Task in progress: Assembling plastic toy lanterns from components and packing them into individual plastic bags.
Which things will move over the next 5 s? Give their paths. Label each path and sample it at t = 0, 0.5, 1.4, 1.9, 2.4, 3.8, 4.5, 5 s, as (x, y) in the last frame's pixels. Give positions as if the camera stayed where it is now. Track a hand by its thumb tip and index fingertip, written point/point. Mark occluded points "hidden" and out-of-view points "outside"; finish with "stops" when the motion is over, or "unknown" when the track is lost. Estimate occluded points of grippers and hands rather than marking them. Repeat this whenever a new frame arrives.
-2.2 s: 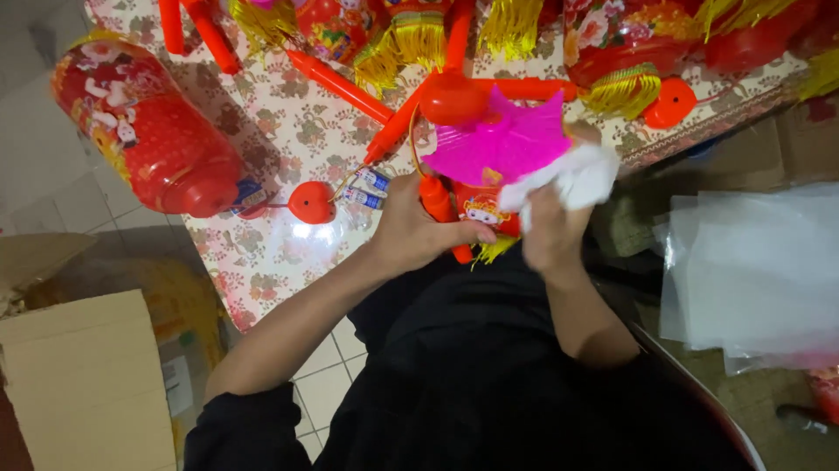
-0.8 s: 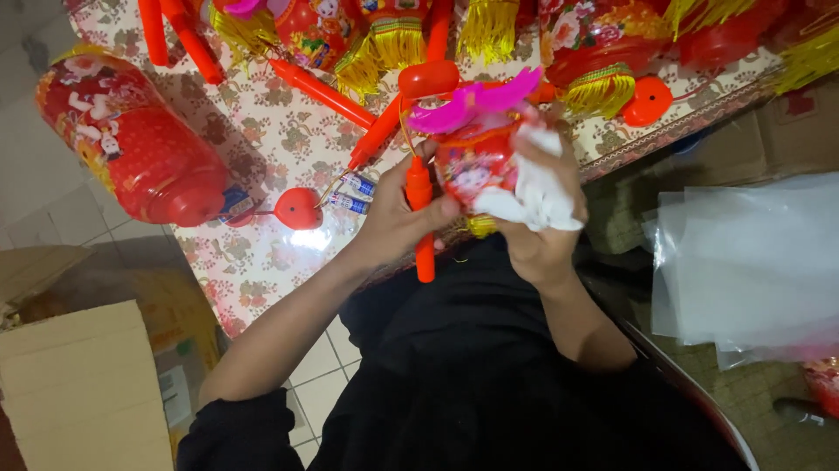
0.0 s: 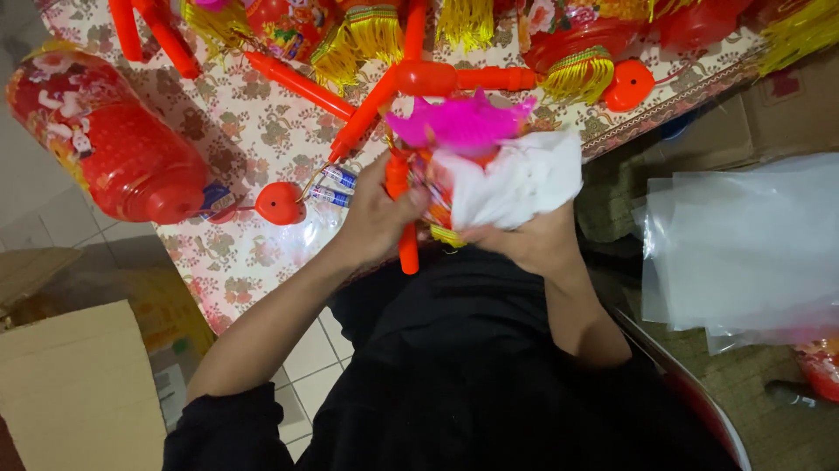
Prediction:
red toy lantern with pink roof: (452, 154) (456, 150) (463, 151) (480, 172) (457, 174) (451, 169) (447, 155) (437, 151)
white wiping cloth: (514, 181) (513, 182) (479, 218) (567, 152) (547, 167) (509, 179) (529, 166) (536, 153)
left hand: (433, 193)/(440, 164) (432, 187)/(434, 142) (448, 187)/(438, 137) (459, 222)/(456, 160) (454, 219)/(442, 166) (444, 211)/(443, 160) (395, 163)/(421, 121) (419, 198)/(428, 125)
right hand: (464, 227)/(495, 150) (509, 209)/(512, 159) (492, 232)/(521, 139) (541, 155)/(527, 123) (474, 185)/(501, 135) (489, 186)/(505, 119) (504, 184)/(509, 138) (493, 169)/(494, 153)

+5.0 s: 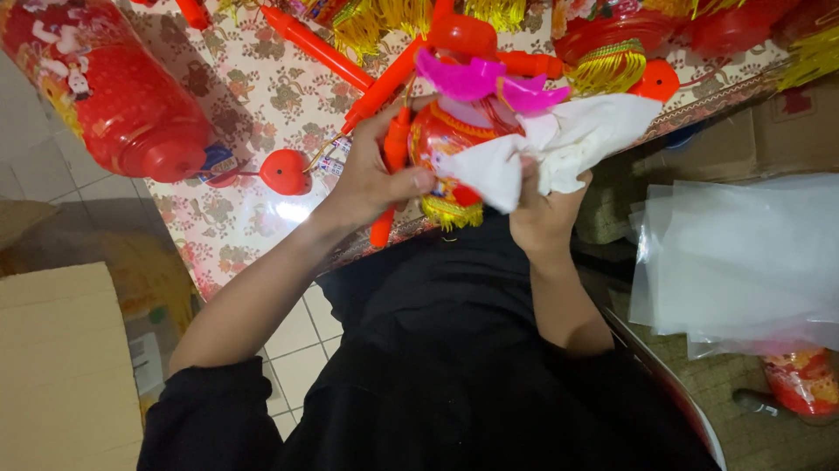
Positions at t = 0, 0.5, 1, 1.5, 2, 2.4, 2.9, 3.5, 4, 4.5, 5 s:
red toy lantern with pink roof: (461, 131) (435, 101) (298, 47) (290, 37) (383, 64) (506, 123) (686, 235) (663, 223) (471, 261) (370, 237) (343, 257)
white wiping cloth: (557, 144) (529, 147) (447, 104) (430, 101) (457, 98) stops
clear plastic bag: (747, 259) (747, 259) (747, 259) (747, 259) (747, 259) (747, 259) (747, 259) (784, 241) (591, 208) (456, 276) (431, 289)
left hand: (444, 176)/(456, 102) (398, 144)/(420, 92) (215, 63)/(269, 46) (205, 53)/(232, 18) (327, 100)/(341, 44) (482, 176)/(473, 85) (653, 266)/(656, 201) (628, 248)/(636, 189) (436, 298)/(475, 220) (368, 281)/(379, 191) (324, 307)/(309, 216)
right hand: (516, 155)/(516, 139) (509, 150)/(562, 129) (467, 122)/(491, 65) (431, 122)/(437, 90) (473, 134)/(471, 108) (597, 168)/(594, 166) (691, 242)/(751, 226) (769, 243)/(779, 255) (548, 261)/(549, 255) (449, 290)/(445, 264) (452, 281)/(435, 252)

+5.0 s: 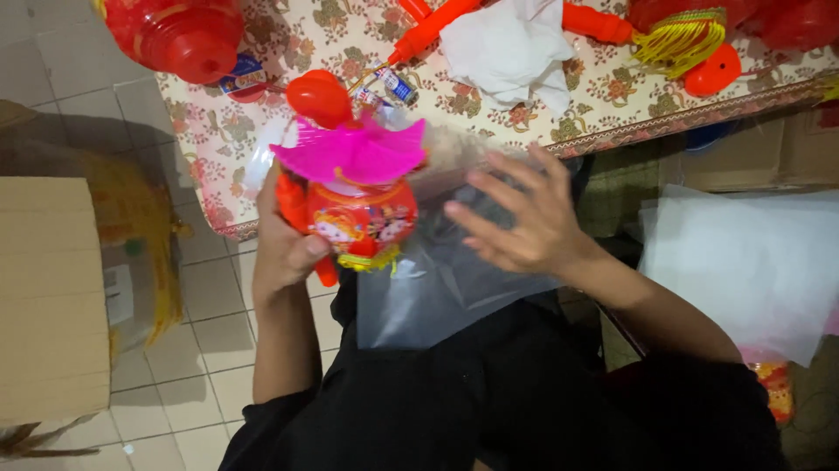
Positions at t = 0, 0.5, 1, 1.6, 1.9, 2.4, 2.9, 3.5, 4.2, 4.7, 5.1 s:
red toy lantern with pink roof: (357, 196) (374, 185) (441, 181) (539, 149) (700, 108) (747, 114) (809, 117) (827, 155) (557, 107) (591, 142) (632, 147)
clear plastic bag: (439, 249) (449, 250) (449, 250) (449, 250) (449, 250) (449, 250) (482, 221) (496, 208) (405, 209) (417, 226) (414, 235)
left hand: (331, 246)/(323, 145) (378, 241)/(329, 152) (373, 224)/(356, 186) (479, 212)/(455, 154) (630, 204)/(615, 115) (742, 262)/(735, 179) (591, 169)/(578, 150) (492, 168)/(511, 146) (387, 150)/(338, 142) (443, 139)/(434, 138) (382, 166)/(411, 141)
right hand: (464, 243)/(451, 209) (408, 243)/(419, 144) (429, 252)/(474, 142) (515, 213)/(607, 167) (600, 235)/(743, 171) (641, 118)/(615, 120) (696, 172)/outside (731, 234)/outside (563, 198)/(630, 57) (596, 246)/(665, 103) (649, 251)/(611, 85)

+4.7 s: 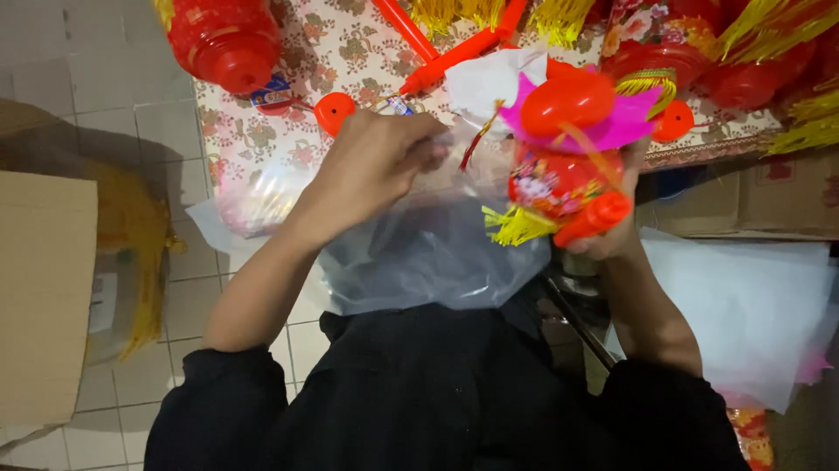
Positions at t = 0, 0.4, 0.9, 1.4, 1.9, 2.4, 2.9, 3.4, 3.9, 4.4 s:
red toy lantern with pink roof: (566, 157) (598, 159) (571, 167) (600, 182) (526, 226) (522, 239) (466, 272) (434, 292) (417, 268) (353, 230)
clear plastic bag: (413, 229) (410, 235) (421, 240) (424, 243) (399, 232) (394, 238) (368, 258) (357, 266) (366, 243) (341, 196)
left hand: (443, 149)/(435, 148) (390, 162)/(416, 145) (393, 185)/(423, 146) (413, 197)/(449, 153) (405, 161)/(438, 129) (421, 155)/(447, 148) (447, 215)/(472, 168) (449, 224)/(457, 209) (382, 194)/(392, 176) (217, 122)/(234, 117)
right hand: (571, 250)/(623, 126) (612, 244)/(582, 111) (657, 263)/(581, 158) (617, 279)/(605, 212) (584, 291)/(544, 182) (573, 277)/(519, 203) (508, 272)/(474, 261) (433, 283)/(459, 278) (394, 260)/(412, 223) (438, 286)/(416, 212)

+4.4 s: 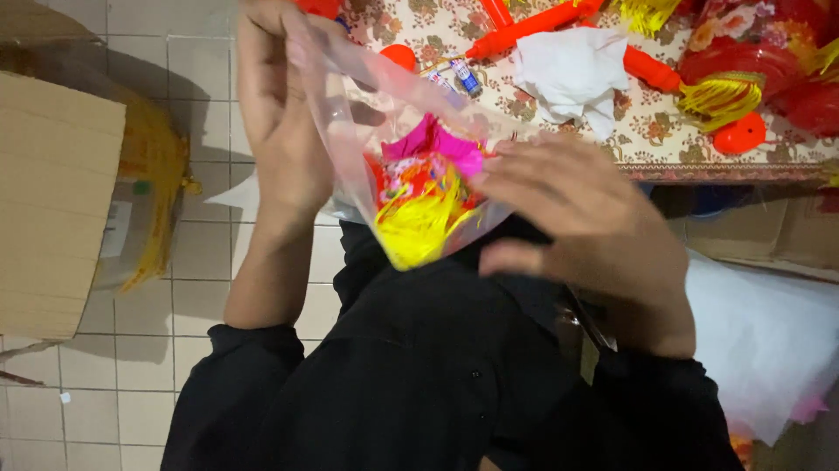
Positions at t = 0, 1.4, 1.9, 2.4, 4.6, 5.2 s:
red toy lantern with pink roof: (422, 190) (560, 227) (599, 223) (485, 214) (539, 191) (479, 195)
clear plastic bag: (400, 157) (670, 181) (671, 166) (550, 132) (652, 129) (553, 130)
left hand: (310, 48)/(321, 48) (413, 38)/outside (506, 167)/(493, 154) (404, 94)/(403, 98) (442, 181)/(423, 135) (407, 194)/(372, 197)

